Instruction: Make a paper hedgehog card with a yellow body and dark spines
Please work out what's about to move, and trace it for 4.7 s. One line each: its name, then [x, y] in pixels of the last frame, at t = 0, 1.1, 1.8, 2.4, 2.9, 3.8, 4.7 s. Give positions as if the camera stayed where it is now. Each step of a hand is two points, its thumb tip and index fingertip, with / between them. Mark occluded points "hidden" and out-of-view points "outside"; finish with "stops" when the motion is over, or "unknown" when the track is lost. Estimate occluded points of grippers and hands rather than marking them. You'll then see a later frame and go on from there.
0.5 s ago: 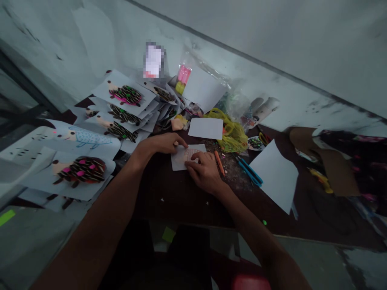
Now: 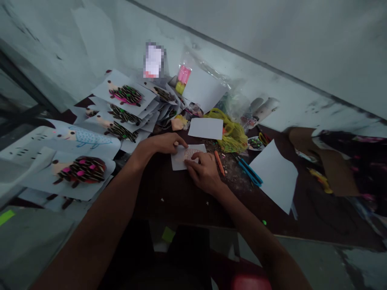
left hand: [172, 150]/[187, 147] [172, 150]/[186, 147] [172, 150]/[186, 147] [173, 150]/[186, 148] [188, 145]/[189, 141] [195, 152]/[194, 145] [178, 146]/[183, 147]
right hand: [188, 165]/[185, 162] [185, 168]/[182, 164] [186, 167]/[183, 162] [184, 168]/[180, 164] [198, 154]/[196, 157] [191, 151]/[191, 153] [189, 163]/[183, 161]

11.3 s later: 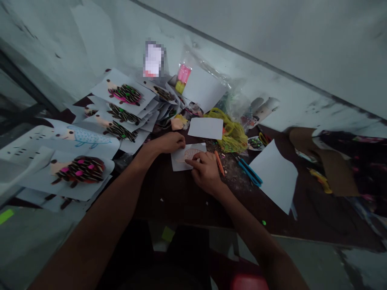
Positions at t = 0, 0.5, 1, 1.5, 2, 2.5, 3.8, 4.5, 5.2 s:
right hand: [194, 166]/[184, 161] [195, 165]/[186, 161] [193, 166]/[186, 162] [191, 167]/[183, 163] [192, 168]/[181, 162] [192, 167]/[182, 159] [186, 166]/[180, 161] [195, 162]/[187, 154] [193, 164]/[186, 156]

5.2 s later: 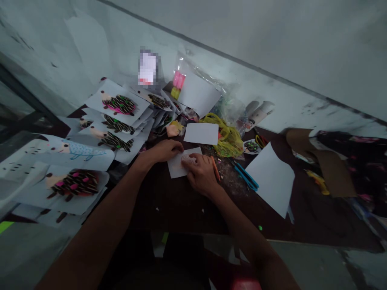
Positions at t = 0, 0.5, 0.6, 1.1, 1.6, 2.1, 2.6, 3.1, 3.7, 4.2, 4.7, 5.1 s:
left hand: [177, 151]/[182, 152] [175, 151]/[183, 153] [175, 151]/[183, 153] [175, 151]/[183, 153] [175, 151]/[183, 153] [175, 151]/[183, 153] [175, 151]/[183, 153] [175, 150]/[183, 153] [175, 151]/[183, 153] [181, 146]/[182, 149] [174, 148]/[176, 145] [174, 150]/[178, 152]
right hand: [189, 170]/[181, 163] [187, 171]/[181, 163] [188, 169]/[181, 161] [188, 171]/[180, 163] [191, 169]/[184, 165] [190, 170]/[183, 163] [190, 168]/[183, 161] [190, 169]/[182, 162] [191, 173]/[184, 166] [203, 161]/[197, 156] [200, 160]/[194, 154] [197, 160]/[191, 157]

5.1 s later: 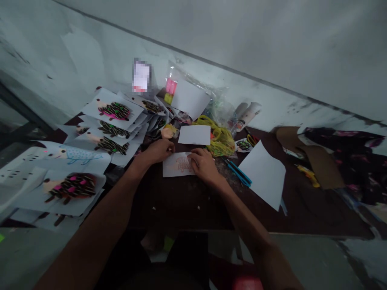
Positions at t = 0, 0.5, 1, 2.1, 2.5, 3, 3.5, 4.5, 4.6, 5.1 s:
small white card with orange hedgehog drawing: [180, 164] [174, 170] stops
right hand: [191, 159]/[185, 157] [185, 167]/[175, 165] [179, 168]/[173, 166] [171, 172]/[165, 167] [174, 171]/[166, 167] [170, 178]/[164, 172] [168, 177]/[164, 171] [170, 179]/[168, 170] [169, 179]/[168, 171] [164, 178]/[165, 170]

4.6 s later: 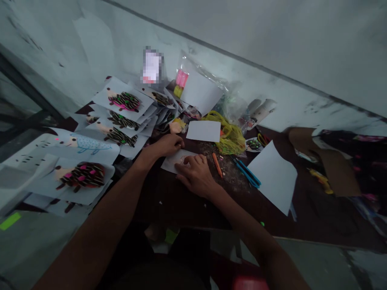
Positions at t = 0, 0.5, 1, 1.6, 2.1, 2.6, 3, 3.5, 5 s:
left hand: [178, 145]/[183, 148] [178, 145]/[183, 148] [178, 145]/[183, 148] [178, 145]/[183, 148] [179, 146]/[183, 148] [186, 138]/[182, 141] [177, 129]/[180, 127] [166, 126]/[169, 128] [183, 147]/[183, 147]
right hand: [177, 175]/[176, 167] [172, 174]/[173, 165] [175, 171]/[174, 160] [172, 172]/[174, 161] [172, 172]/[173, 159] [195, 155]/[193, 149] [196, 156]/[194, 150] [196, 158]/[193, 153] [197, 156]/[193, 157]

